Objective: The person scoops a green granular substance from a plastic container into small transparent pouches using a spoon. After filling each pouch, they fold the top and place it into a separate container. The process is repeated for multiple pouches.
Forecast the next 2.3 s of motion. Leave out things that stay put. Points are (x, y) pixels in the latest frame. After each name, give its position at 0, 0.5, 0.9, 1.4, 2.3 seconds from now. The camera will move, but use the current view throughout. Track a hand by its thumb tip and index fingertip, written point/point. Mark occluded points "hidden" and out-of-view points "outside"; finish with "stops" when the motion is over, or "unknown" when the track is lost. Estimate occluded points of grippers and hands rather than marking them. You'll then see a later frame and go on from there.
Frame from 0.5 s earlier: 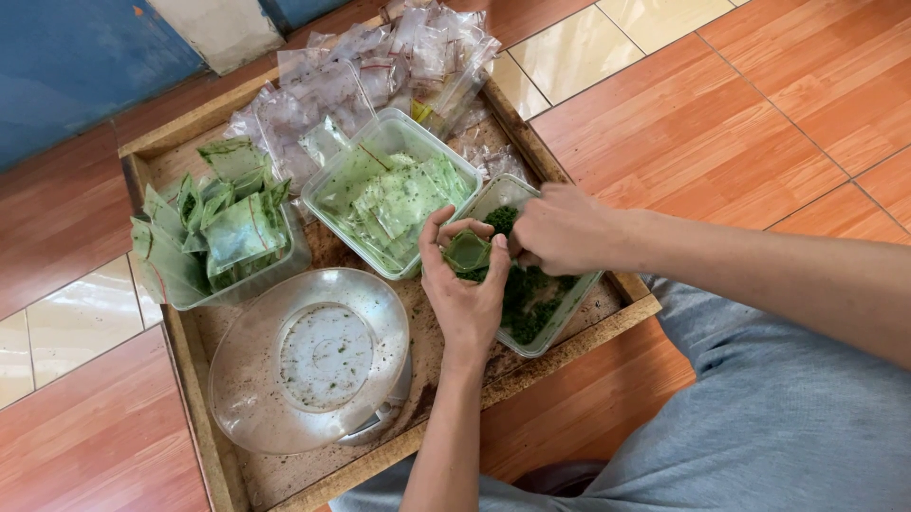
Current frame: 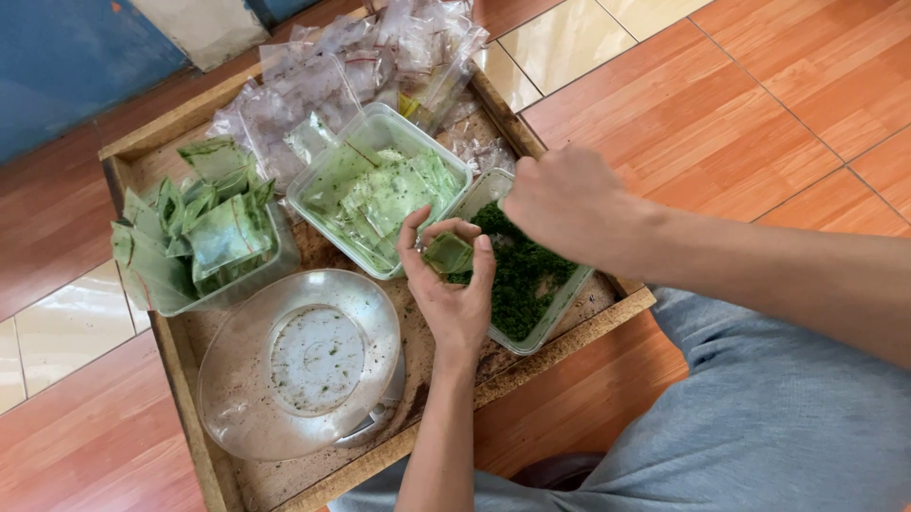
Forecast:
small pale spoon: hidden hidden hidden (502, 240) (515, 222)
left hand: (482, 237)/(421, 205) (450, 242)/(402, 209) (468, 236)/(397, 211) (459, 238)/(395, 210) (467, 234)/(392, 208)
right hand: (539, 201)/(545, 209) (502, 221)/(513, 230) (492, 253)/(504, 249) (527, 217)/(539, 224) (534, 199)/(553, 208)

